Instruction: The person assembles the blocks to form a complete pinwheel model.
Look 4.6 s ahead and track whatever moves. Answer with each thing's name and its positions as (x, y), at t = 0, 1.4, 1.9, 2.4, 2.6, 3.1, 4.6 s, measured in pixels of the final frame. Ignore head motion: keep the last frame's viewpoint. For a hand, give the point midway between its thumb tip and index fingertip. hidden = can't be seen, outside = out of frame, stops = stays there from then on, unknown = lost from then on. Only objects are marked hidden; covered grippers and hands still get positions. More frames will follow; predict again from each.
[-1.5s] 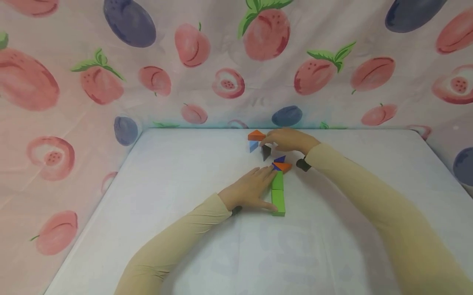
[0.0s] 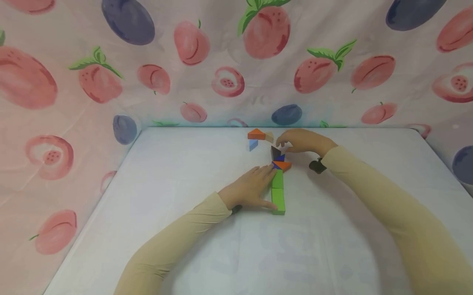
right hand: (282, 150) (276, 155) (275, 156) (276, 159) (276, 159) (280, 155) (309, 152)

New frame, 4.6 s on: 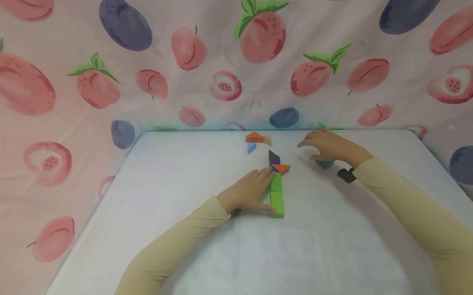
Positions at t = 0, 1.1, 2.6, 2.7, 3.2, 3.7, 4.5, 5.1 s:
teal triangular block: (324, 163) (299, 160) (298, 149) stops
right hand: (306, 154) (302, 159) (289, 176) (288, 181) (285, 190) (285, 190) (284, 189) (278, 196)

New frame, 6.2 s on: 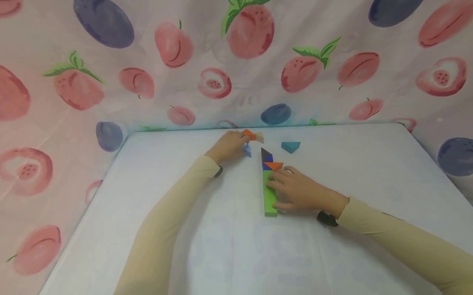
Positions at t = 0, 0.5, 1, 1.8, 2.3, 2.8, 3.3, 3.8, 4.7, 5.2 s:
light blue triangular block: (248, 151) (256, 156) stops
orange triangular block: (248, 135) (248, 135) (248, 135) (248, 135) (247, 135) (240, 140) (243, 162) (252, 163) (252, 161) (245, 164)
left hand: (248, 146) (256, 155) (257, 156) (258, 155) (246, 133) (239, 140) (243, 161) (255, 159) (251, 161) (244, 161)

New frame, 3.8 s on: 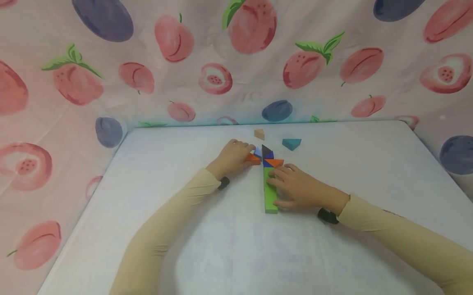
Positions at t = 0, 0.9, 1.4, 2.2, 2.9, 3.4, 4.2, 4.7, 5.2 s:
left hand: (255, 156) (252, 158) (245, 158) (250, 156) (250, 158) (249, 157) (257, 159) (256, 160) (257, 156)

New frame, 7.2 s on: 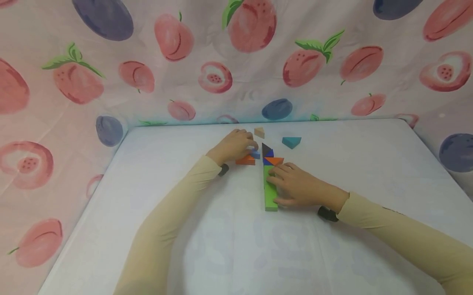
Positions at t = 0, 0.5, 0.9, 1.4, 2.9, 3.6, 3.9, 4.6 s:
orange triangular block: (246, 160) (247, 158) (247, 158) (247, 158) (255, 156) stops
left hand: (255, 151) (255, 158) (257, 158) (247, 156) (259, 155) (259, 154) (258, 155) (257, 133)

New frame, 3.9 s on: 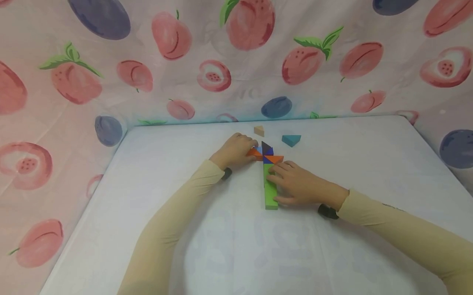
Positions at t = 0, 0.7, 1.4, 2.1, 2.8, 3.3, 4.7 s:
beige triangular block: (259, 130) (259, 130) (250, 135) (233, 156) (241, 164) (243, 165) (256, 162)
left hand: (258, 153) (256, 131) (254, 135) (234, 156) (244, 164) (240, 163) (256, 161)

